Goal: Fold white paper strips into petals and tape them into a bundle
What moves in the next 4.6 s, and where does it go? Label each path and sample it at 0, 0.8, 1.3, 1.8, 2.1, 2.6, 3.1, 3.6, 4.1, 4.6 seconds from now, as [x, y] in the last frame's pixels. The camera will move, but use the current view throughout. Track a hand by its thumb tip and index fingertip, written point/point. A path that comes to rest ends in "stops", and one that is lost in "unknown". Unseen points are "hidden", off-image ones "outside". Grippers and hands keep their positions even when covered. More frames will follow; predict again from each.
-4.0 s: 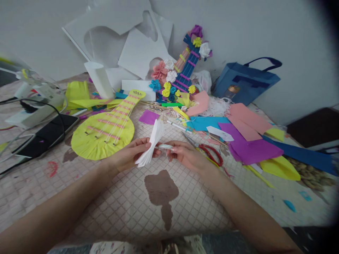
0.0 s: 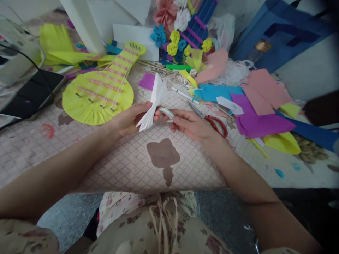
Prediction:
left hand: [152, 105]/[159, 108] [156, 109]/[162, 111] [150, 105]/[156, 107] [158, 112]/[161, 114] [155, 107]/[158, 110] [152, 106]/[157, 109] [156, 110]/[156, 112] [155, 109]/[158, 112] [155, 110]/[156, 112] [156, 113]/[158, 114]

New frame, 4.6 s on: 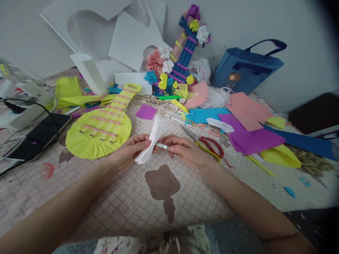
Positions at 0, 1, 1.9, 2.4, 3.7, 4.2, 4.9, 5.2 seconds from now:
pleated white paper strip: [152, 142] [152, 143] [153, 144] [153, 144] [145, 138] [148, 140] stops
left hand: [152, 143]/[154, 143] [152, 143]/[154, 144] [154, 144]/[154, 145] [153, 145]/[155, 146] [148, 138]/[149, 138] [148, 139]/[154, 141] [151, 141]/[154, 144] [151, 140]/[155, 143]
right hand: [168, 150]/[164, 148] [169, 151]/[162, 150] [166, 149]/[161, 151] [168, 152]/[161, 155] [169, 150]/[159, 145] [170, 149]/[163, 147] [166, 148]/[163, 150] [168, 148]/[163, 147]

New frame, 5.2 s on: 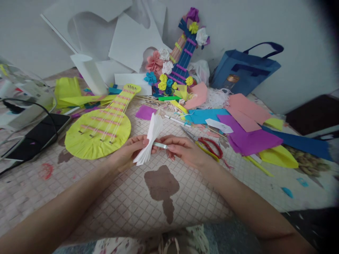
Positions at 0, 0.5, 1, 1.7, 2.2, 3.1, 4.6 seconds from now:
pleated white paper strip: [150, 141] [150, 141] [151, 142] [151, 142] [152, 144] [153, 145] [154, 147]
left hand: [151, 141]/[154, 144] [151, 141]/[155, 143] [151, 142]/[153, 145] [152, 142]/[154, 145] [153, 144]/[154, 146] [154, 147]/[154, 148] [155, 148]/[155, 150]
right hand: [167, 149]/[162, 147] [167, 148]/[162, 148] [166, 151]/[162, 151] [167, 151]/[162, 150] [167, 152]/[163, 152] [167, 153]/[160, 153] [169, 158]/[159, 157]

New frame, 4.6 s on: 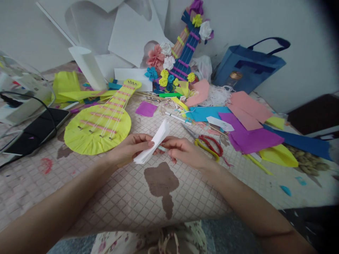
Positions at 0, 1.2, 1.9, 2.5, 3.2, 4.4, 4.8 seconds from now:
pleated white paper strip: [154, 143] [151, 141] [150, 144] [148, 138] [150, 141] [155, 138] [157, 141]
small roll of clear tape: [162, 148] [162, 145] [161, 148] [159, 143] [161, 147] [160, 155] [162, 156]
left hand: [155, 144]/[155, 147] [153, 140]/[152, 144] [154, 142]/[157, 145] [148, 136]/[151, 137] [151, 140]/[154, 141] [154, 142]/[154, 143] [154, 146]/[155, 146]
right hand: [169, 155]/[159, 154] [169, 151]/[159, 148] [169, 149]/[169, 154] [173, 140]/[172, 132] [169, 146]/[169, 149] [163, 152]/[163, 156] [163, 150]/[162, 154]

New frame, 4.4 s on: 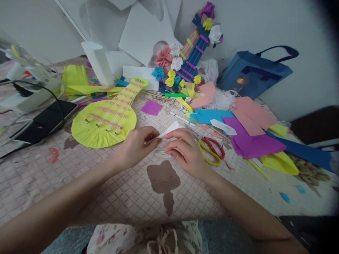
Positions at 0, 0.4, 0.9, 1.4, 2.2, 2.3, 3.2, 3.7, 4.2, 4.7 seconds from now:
pleated white paper strip: [161, 135] [162, 139] [160, 151] [159, 152] [160, 151] [160, 151] [162, 154] [162, 148] [157, 138] [157, 136]
small roll of clear tape: [165, 152] [166, 154] [167, 159] [167, 160] [168, 158] [167, 159] [166, 166] [164, 161] [164, 148] [163, 142]
left hand: [159, 140]/[159, 140] [160, 143]/[160, 144] [166, 148]/[164, 152] [167, 148]/[165, 152] [163, 155]/[166, 152] [162, 157]/[165, 154] [166, 155]/[165, 157] [165, 149]/[162, 153] [162, 138]/[157, 143] [160, 135]/[156, 139]
right hand: [169, 150]/[169, 153] [168, 148]/[167, 152] [167, 147]/[166, 152] [167, 147]/[167, 152] [167, 148]/[166, 152] [166, 149]/[165, 147] [168, 148]/[166, 145] [178, 136]/[171, 137] [184, 137]/[180, 139] [165, 144]/[167, 150]

